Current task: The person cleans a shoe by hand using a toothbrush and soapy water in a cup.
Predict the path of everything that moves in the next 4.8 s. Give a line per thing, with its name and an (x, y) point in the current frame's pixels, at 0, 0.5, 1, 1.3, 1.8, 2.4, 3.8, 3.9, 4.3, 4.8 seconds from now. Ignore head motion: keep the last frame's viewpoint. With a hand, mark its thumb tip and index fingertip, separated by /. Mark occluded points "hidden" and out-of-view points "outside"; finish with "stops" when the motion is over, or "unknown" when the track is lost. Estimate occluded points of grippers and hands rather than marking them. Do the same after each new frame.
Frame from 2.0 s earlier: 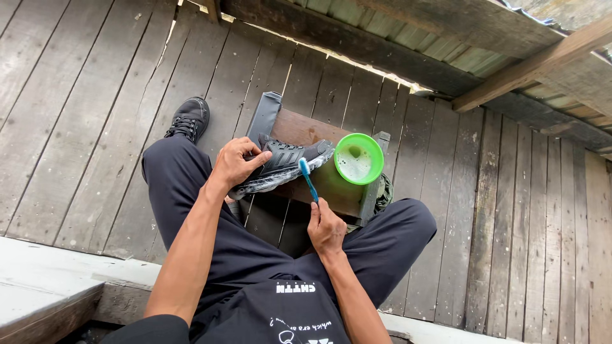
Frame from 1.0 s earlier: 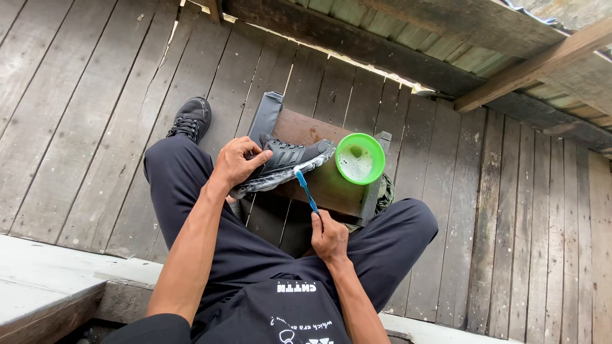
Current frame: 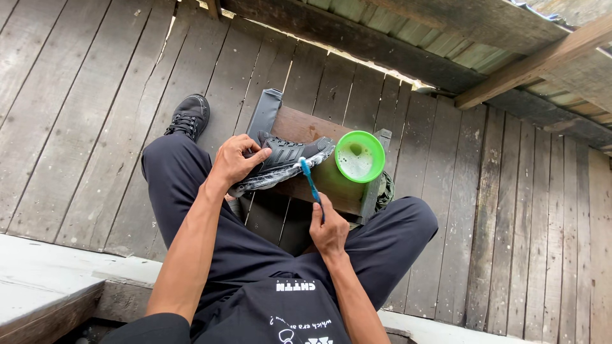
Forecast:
blue toothbrush: (312, 183) (302, 190) (310, 187) (300, 192) (310, 187) (328, 180) (305, 188) (316, 182) (314, 183) (325, 179)
right hand: (316, 205)/(316, 194) (309, 210)/(308, 200) (316, 206)/(315, 197) (308, 213)/(306, 204) (315, 205)/(314, 203) (329, 201)/(327, 205) (310, 206)/(311, 204) (320, 201)/(320, 203) (318, 202)/(318, 203) (326, 200)/(324, 203)

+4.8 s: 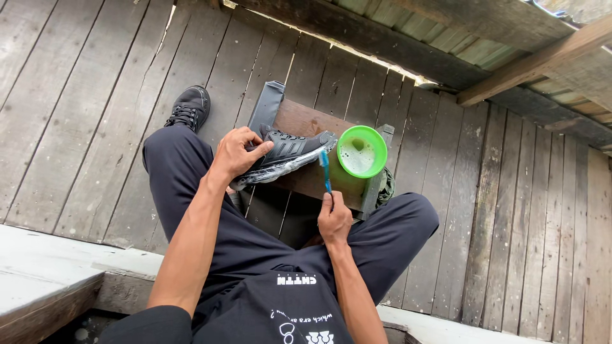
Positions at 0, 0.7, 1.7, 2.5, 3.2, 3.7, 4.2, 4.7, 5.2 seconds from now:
blue toothbrush: (327, 174) (317, 177) (313, 180) (316, 178) (321, 176) (313, 179) (320, 177) (318, 177) (323, 174)
right hand: (328, 195)/(326, 198) (319, 197)/(319, 199) (316, 197)/(316, 198) (318, 197)/(318, 199) (322, 195)/(321, 198) (316, 197)/(317, 197) (322, 195)/(322, 198) stops

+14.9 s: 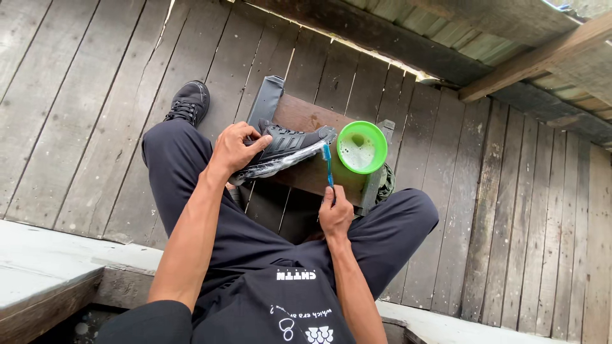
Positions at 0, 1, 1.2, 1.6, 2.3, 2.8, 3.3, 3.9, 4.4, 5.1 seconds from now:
blue toothbrush: (329, 167) (319, 171) (306, 176) (298, 178) (321, 171) (316, 173) (302, 178) (306, 176) (309, 173) (315, 172)
left hand: (268, 139)/(259, 142) (269, 139)/(260, 142) (268, 139)/(259, 141) (269, 138)/(260, 141) (269, 139)/(261, 142) (269, 139)/(261, 142) (268, 138)/(262, 144) (268, 139)/(263, 145) (268, 143)/(264, 146) (272, 145)/(269, 149)
right hand: (330, 188)/(328, 193) (320, 191)/(320, 193) (312, 193)/(312, 195) (307, 195)/(309, 198) (325, 191)/(323, 193) (318, 193)/(318, 195) (308, 196)/(310, 199) (312, 194)/(313, 196) stops

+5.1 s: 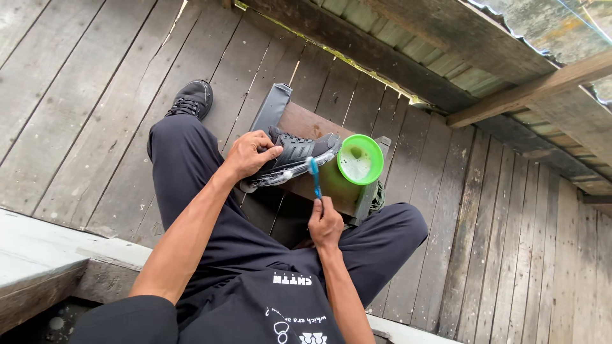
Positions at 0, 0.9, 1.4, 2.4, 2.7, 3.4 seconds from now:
blue toothbrush: (317, 180) (310, 180) (301, 185) (289, 190) (291, 191) (322, 181)
right hand: (317, 200)/(317, 202) (314, 200)/(314, 202) (307, 203)/(308, 207) (298, 208)/(300, 211) (298, 208)/(300, 212) (322, 202)/(318, 202)

